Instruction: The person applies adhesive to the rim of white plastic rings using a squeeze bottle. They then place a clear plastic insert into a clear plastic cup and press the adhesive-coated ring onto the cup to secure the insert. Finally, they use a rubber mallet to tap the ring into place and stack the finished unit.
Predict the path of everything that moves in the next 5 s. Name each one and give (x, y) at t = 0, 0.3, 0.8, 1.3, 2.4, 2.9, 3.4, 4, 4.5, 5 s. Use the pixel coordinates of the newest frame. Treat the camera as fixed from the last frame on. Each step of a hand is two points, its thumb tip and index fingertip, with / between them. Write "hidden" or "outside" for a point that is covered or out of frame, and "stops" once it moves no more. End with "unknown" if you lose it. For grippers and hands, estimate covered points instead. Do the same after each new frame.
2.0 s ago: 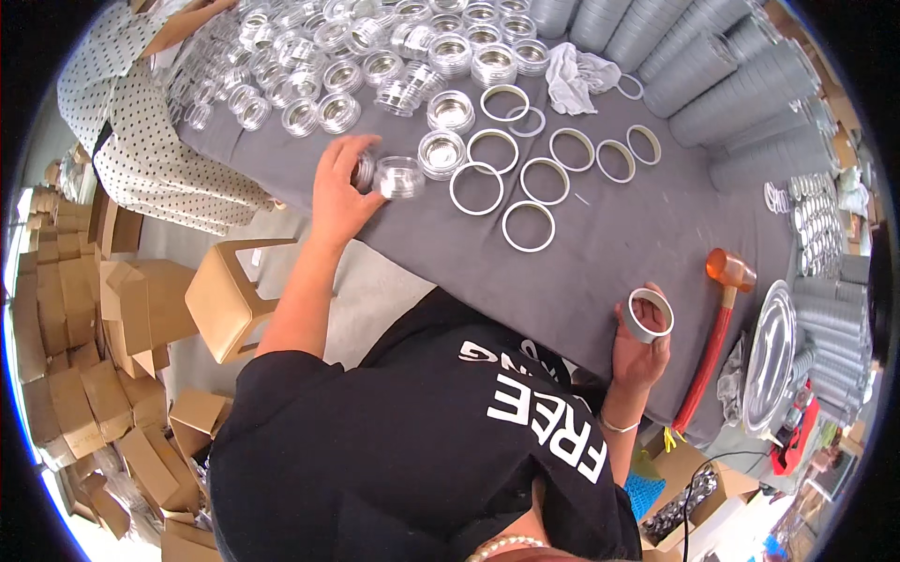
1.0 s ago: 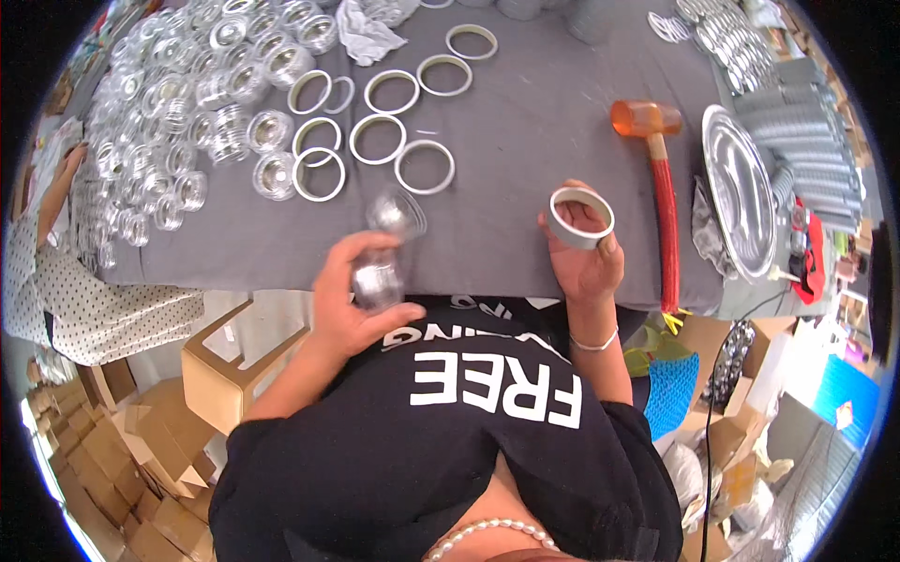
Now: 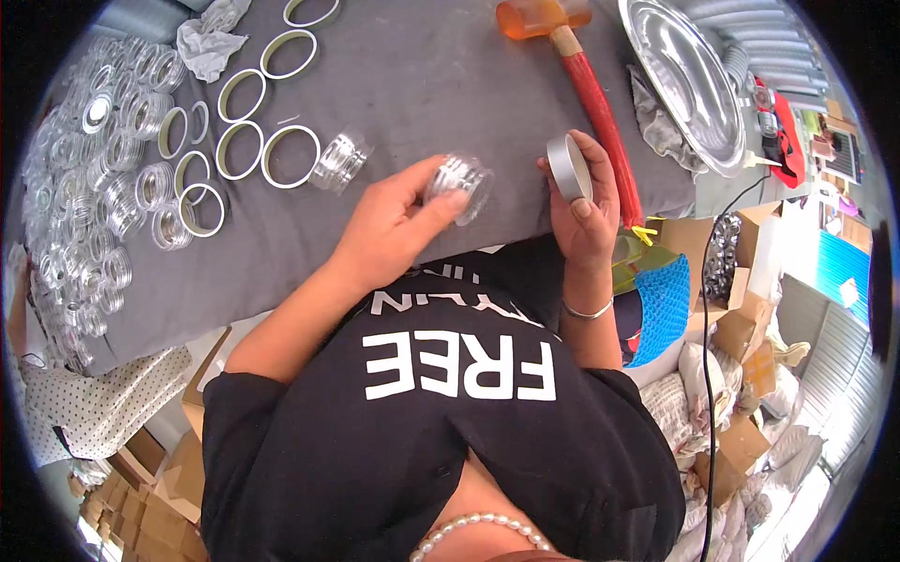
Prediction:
clear plastic jar: (340, 162) (340, 162) (340, 162) (340, 162) (319, 146) (456, 190) (464, 191) (412, 177) (381, 184) (381, 184)
clear plastic jar: (173, 225) (173, 225) (173, 225) (173, 225) (173, 225) (173, 225) (173, 225) (173, 225) (178, 225) (299, 175)
silver-white ring: (570, 167) (538, 187) (477, 193) (459, 191) (481, 170) hidden hidden hidden hidden hidden
silver-white ring: (291, 156) (291, 156) (291, 156) (291, 156) (291, 156) (305, 146) (468, 197) (415, 178) (381, 185) (381, 185)
silver-white ring: (288, 55) (288, 55) (288, 55) (288, 55) (288, 55) (288, 55) (288, 55) (288, 55) (289, 53) (268, 56)
left hand: (462, 200)/(467, 173) (430, 173)/(422, 156) (465, 235)/(450, 147) (448, 223)/(451, 163) (275, 192)/(252, 133) (322, 180)/(299, 112) (460, 222)/(487, 152) (406, 219)/(371, 129) (194, 227)/(158, 216) (332, 202)/(275, 146)
right hand: (578, 205)/(575, 133) (531, 229)/(555, 148) (474, 231)/(493, 158) (461, 222)/(480, 160) (337, 182)/(332, 108) (469, 224)/(465, 160) (481, 236)/(493, 159) (432, 214)/(430, 145) (295, 79)/(305, 22) (277, 91)/(286, 31)

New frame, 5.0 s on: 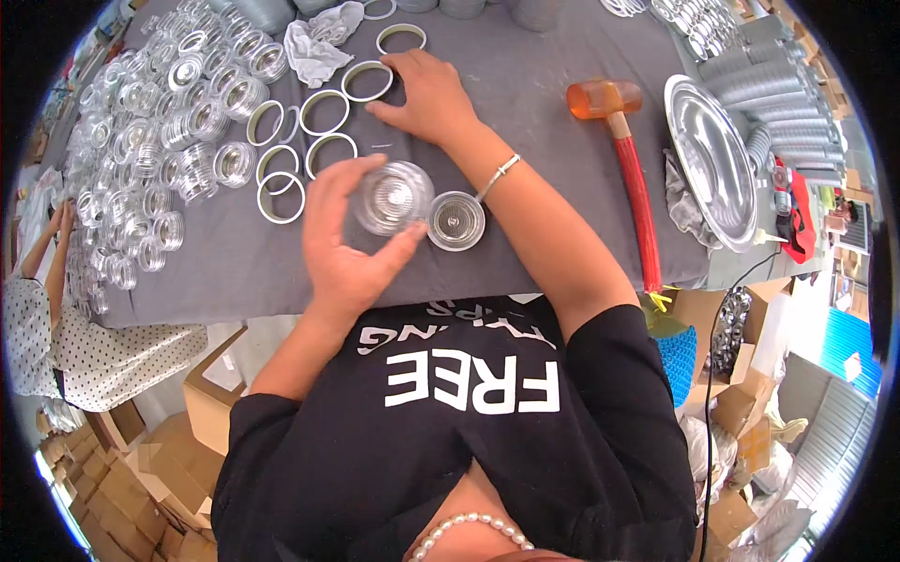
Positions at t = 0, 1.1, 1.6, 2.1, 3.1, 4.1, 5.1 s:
clear plastic jar: (392, 197) (465, 219) (465, 224) (467, 226) hidden hidden hidden
clear plastic jar: (233, 163) (233, 163) (233, 163) (233, 163) (462, 228) (458, 221) (458, 221)
clear plastic jar: hidden hidden hidden (190, 160) (190, 160) (190, 160) (385, 142)
silver-white ring: (367, 81) (465, 220) (464, 225) (467, 227) hidden hidden hidden
silver-white ring: (330, 153) (330, 153) (330, 153) (334, 163) (519, 121) (458, 222) (458, 222)
silver-white ring: (401, 39) (401, 39) (401, 39) (401, 39) (401, 39) (401, 39) (522, 109)
left hand: (416, 227)/(380, 166) (461, 272)/(444, 182) (460, 261)/(450, 190) (245, 187)/(212, 174) (468, 265)/(471, 196) (446, 254)/(429, 173) (365, 173)/(348, 92)
right hand: (367, 116)/(385, 62) (475, 254)/(473, 180) (465, 265)/(468, 188) (352, 186)/(340, 129) (514, 154)/(524, 100) (487, 240)/(484, 160) (517, 132)/(520, 87)

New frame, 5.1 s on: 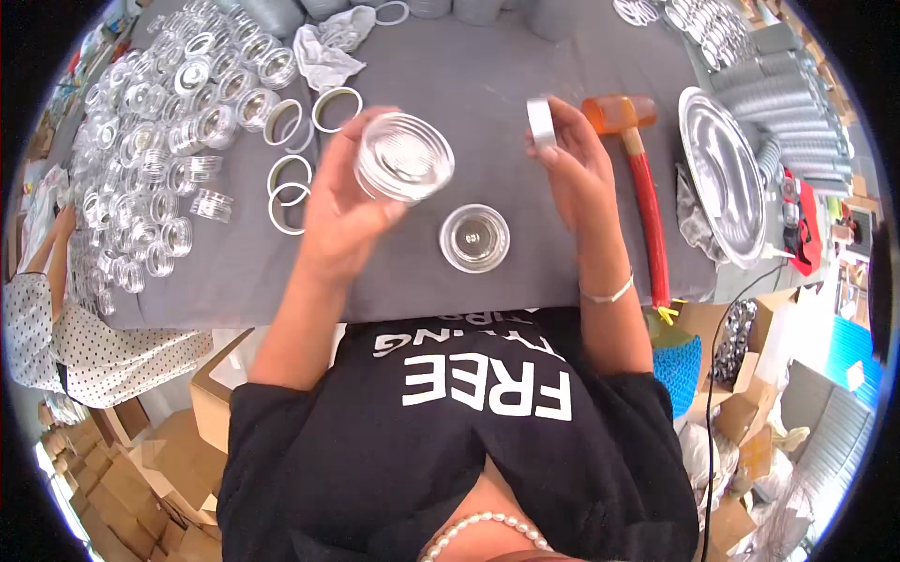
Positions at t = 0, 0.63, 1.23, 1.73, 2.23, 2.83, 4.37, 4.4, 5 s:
clear plastic jar: (404, 157) (481, 239) (481, 242) (493, 240) (493, 240) hidden hidden hidden hidden
clear plastic jar: (212, 205) (212, 205) (212, 205) (212, 205) (275, 203) (494, 249) stops
clear plastic jar: hidden hidden hidden (218, 123) (218, 123) (218, 123) (263, 105) (262, 107) (388, 178)
silver-white ring: (541, 125) (513, 233) (481, 243) (493, 241) (493, 241) hidden hidden hidden hidden
silver-white ring: (336, 110) (336, 110) (336, 110) (336, 110) (394, 94) (576, 197) (495, 245) stops
silver-white ring: (283, 122) (283, 122) (283, 122) (283, 122) (283, 122) (283, 122) (283, 122) (283, 122) (460, 63)
left hand: (382, 188)/(364, 101) (474, 291)/(474, 167) (472, 279)/(477, 202) (242, 206)/(188, 186) (318, 236)/(275, 169) (500, 288)/(497, 204) (246, 141)/(273, 87) (249, 137)/(274, 84) (391, 241)/(392, 128)
right hand: (535, 148)/(538, 99) (495, 283)/(526, 181) (473, 293)/(493, 204) (484, 155)/(490, 105) (393, 117)/(400, 66) (568, 248)/(595, 142) (345, 123)/(329, 87) (332, 137)/(313, 98) (485, 94)/(466, 41)

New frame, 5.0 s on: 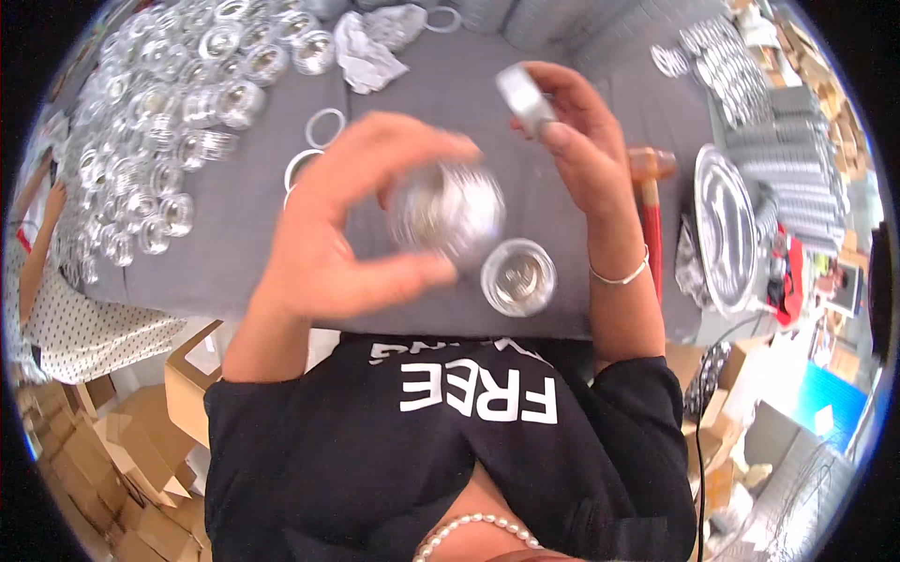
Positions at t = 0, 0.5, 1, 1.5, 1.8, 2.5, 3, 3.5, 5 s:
clear plastic jar: (447, 211) (521, 285) (527, 283) (530, 280) (530, 280) (530, 280) hidden hidden hidden
clear plastic jar: (240, 103) (240, 103) (240, 103) (240, 103) (244, 99) (327, 129) (533, 281) (531, 284) hidden
clear plastic jar: (266, 63) (266, 63) (266, 63) (266, 63) (266, 63) (266, 63) (266, 63) (266, 63) (566, 300)
silver-white ring: (525, 100) (598, 274) (524, 282) (530, 281) (530, 281) (530, 281) hidden hidden hidden
silver-white ring: (315, 207) (315, 207) (315, 207) (315, 207) (315, 207) (474, 82) (596, 284) (537, 287) hidden
silver-white ring: (301, 169) (301, 169) (301, 169) (301, 169) (301, 169) (301, 169) (301, 169) (301, 169) (681, 217)
left hand: (434, 272)/(453, 156) (521, 329)/(553, 234) (516, 330)/(528, 233) (310, 145)/(263, 93) (257, 98)/(215, 77) (364, 181)/(324, 50) (535, 359)/(549, 198) (526, 340)/(536, 232) (541, 340)/(587, 247)
right hand: (542, 136)/(524, 73) (574, 329)/(614, 217) (511, 328)/(546, 235) (543, 208)/(542, 154) (352, 156)/(337, 116) (470, 136)/(472, 59) (556, 330)/(599, 217) (509, 324)/(549, 233) (690, 265)/(672, 158)

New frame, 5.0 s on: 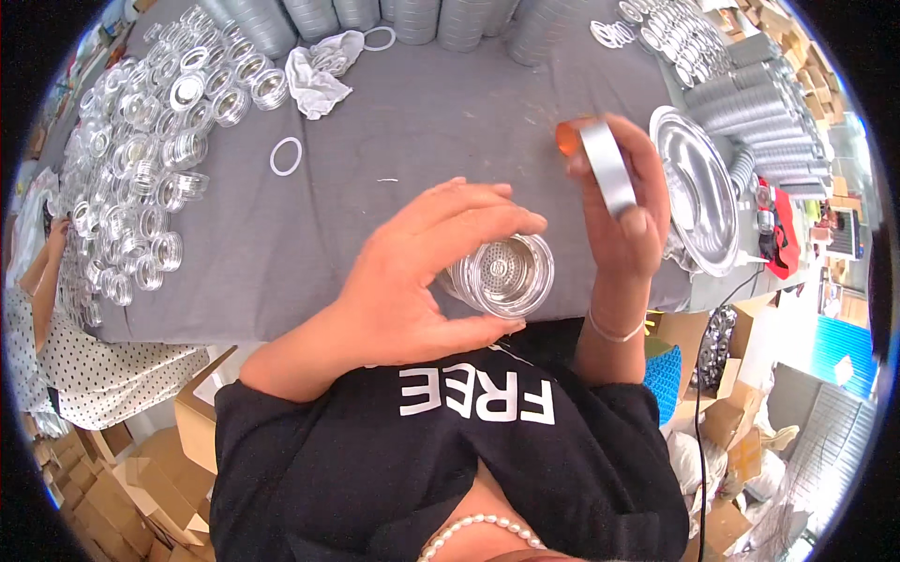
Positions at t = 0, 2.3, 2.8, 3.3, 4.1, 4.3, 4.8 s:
orange mallet with red handle: (567, 138) (631, 210) (615, 192) (621, 194) (468, 315) (763, 321) (635, 228)
clear plastic jar: (503, 270) (473, 253) (473, 253) (473, 253) (493, 239) (496, 236) (487, 238)
silver-white ring: (607, 166) (469, 253) (469, 253) (469, 253) (492, 240) (496, 237) (486, 239)
right hand: (630, 212)/(601, 116) (613, 255)/(642, 241) (604, 225)/(631, 208) (605, 212)/(616, 187) (581, 315)/(592, 266) (621, 348)/(634, 307) (609, 248)/(621, 217)

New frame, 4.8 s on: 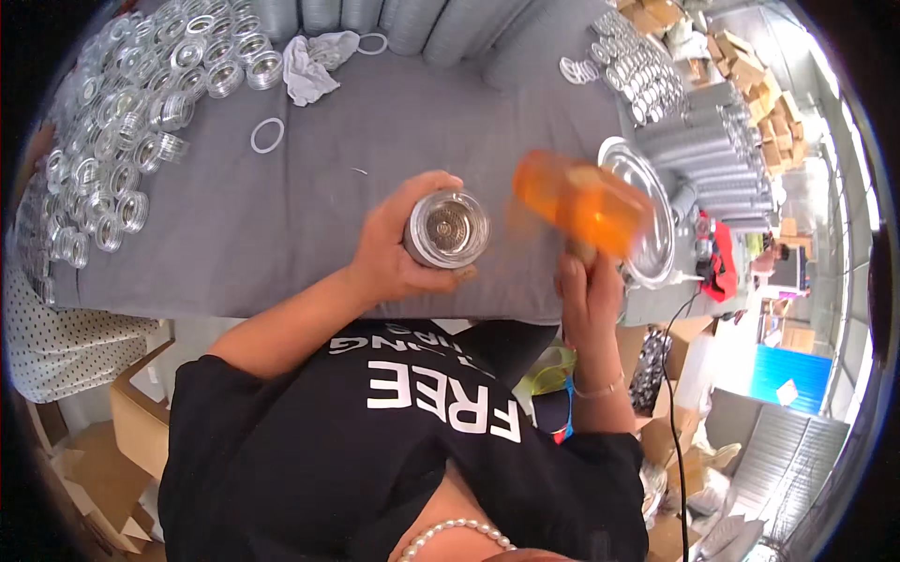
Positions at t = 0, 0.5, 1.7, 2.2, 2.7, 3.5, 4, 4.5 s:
orange mallet with red handle: (584, 218) (556, 217) (578, 171) (475, 257) (704, 255) (557, 221) stops
clear plastic jar: (449, 228) (337, 155) (431, 239) (428, 207) (434, 234) (410, 212) (506, 90) (572, 83)
silver-white ring: (447, 229) (340, 159) (430, 241) (432, 238) (433, 236) (406, 217) (495, 116) (560, 96)
left hand: (465, 268)/(450, 180) (381, 206)/(350, 102) (457, 288)/(444, 198) (458, 274)/(446, 197) (452, 278)/(442, 198) (437, 251)/(436, 157) (452, 51)/(539, 115) (519, 213)/(524, 140)
right hand: (557, 249)/(569, 223) (402, 279)/(433, 206) (580, 186)/(570, 194) (515, 282)/(509, 246) (585, 252)/(593, 227) (386, 285)/(407, 224) (493, 354)/(416, 274) (503, 219)/(538, 173)

